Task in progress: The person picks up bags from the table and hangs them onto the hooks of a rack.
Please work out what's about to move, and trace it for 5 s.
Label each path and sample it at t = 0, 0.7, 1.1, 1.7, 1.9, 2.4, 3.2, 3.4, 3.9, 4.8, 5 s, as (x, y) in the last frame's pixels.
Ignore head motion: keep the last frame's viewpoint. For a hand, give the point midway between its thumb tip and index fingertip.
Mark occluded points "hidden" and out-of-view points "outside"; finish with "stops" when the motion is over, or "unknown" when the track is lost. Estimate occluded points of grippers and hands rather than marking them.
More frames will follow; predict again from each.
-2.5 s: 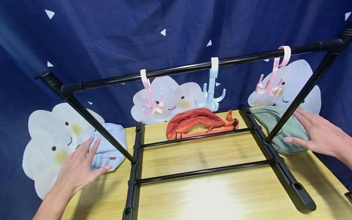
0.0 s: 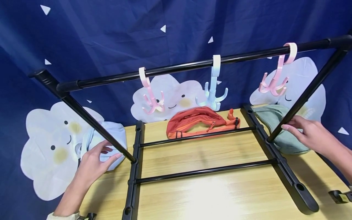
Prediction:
black metal garment rack: (198, 136) (198, 136) (198, 137) (198, 136) (198, 137) (197, 136) (195, 136) (194, 136) (192, 137) stops
left hand: (115, 149) (119, 145) (119, 146) (116, 149) (115, 149) (114, 148) (112, 149) (111, 149) (107, 150) (105, 150) (104, 150)
right hand: (286, 125) (286, 124) (286, 124) (289, 126) (291, 127) (291, 128) (287, 128) (286, 129) (282, 129) (279, 128) (279, 129)

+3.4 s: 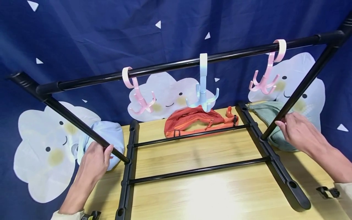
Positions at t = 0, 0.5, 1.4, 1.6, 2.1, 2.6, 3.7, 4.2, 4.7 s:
left hand: (106, 150) (103, 151) (100, 151) (100, 151) (100, 151) (100, 150) (99, 152) (106, 153) (115, 149)
right hand: (285, 127) (281, 127) (278, 126) (278, 127) (277, 126) (276, 126) (279, 128) (279, 128) (264, 127)

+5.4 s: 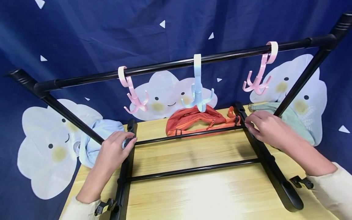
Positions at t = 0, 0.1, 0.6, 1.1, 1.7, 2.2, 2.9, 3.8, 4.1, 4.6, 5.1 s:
left hand: (133, 138) (135, 137) (144, 134) (151, 133) (158, 134) (165, 132) (175, 129) (188, 126) (192, 128) (192, 130) (188, 128)
right hand: (248, 124) (245, 124) (237, 124) (230, 123) (228, 125) (226, 125) (223, 125) (216, 126) stops

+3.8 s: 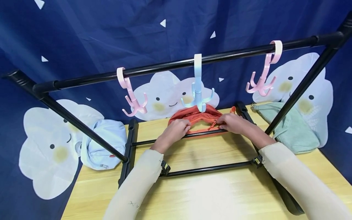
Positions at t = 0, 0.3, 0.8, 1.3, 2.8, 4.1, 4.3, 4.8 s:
right hand: (218, 126) (217, 127) (217, 128) (217, 128) (218, 122) (220, 118) (219, 120) (220, 125)

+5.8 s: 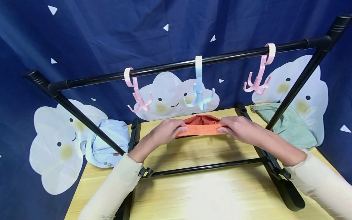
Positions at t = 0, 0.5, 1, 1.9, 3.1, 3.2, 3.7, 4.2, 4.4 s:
orange-red waist bag: (201, 124) (200, 125) (199, 151) (202, 139) (205, 130) (206, 128) (205, 124) (205, 125) hidden
left hand: (185, 130) (183, 130) (182, 129) (182, 122) (182, 103) (182, 101) (180, 93) (180, 92) unknown
right hand: (221, 132) (222, 131) (224, 131) (229, 128) (236, 111) (237, 109) (234, 102) (232, 100) unknown

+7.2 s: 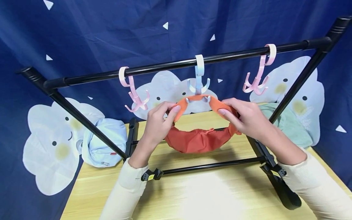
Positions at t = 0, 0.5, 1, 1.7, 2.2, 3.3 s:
left hand: (178, 110) (179, 110) (175, 108) (170, 113) (180, 122) (210, 139)
right hand: (219, 111) (219, 114) (223, 114) (233, 122) (244, 131) (269, 145)

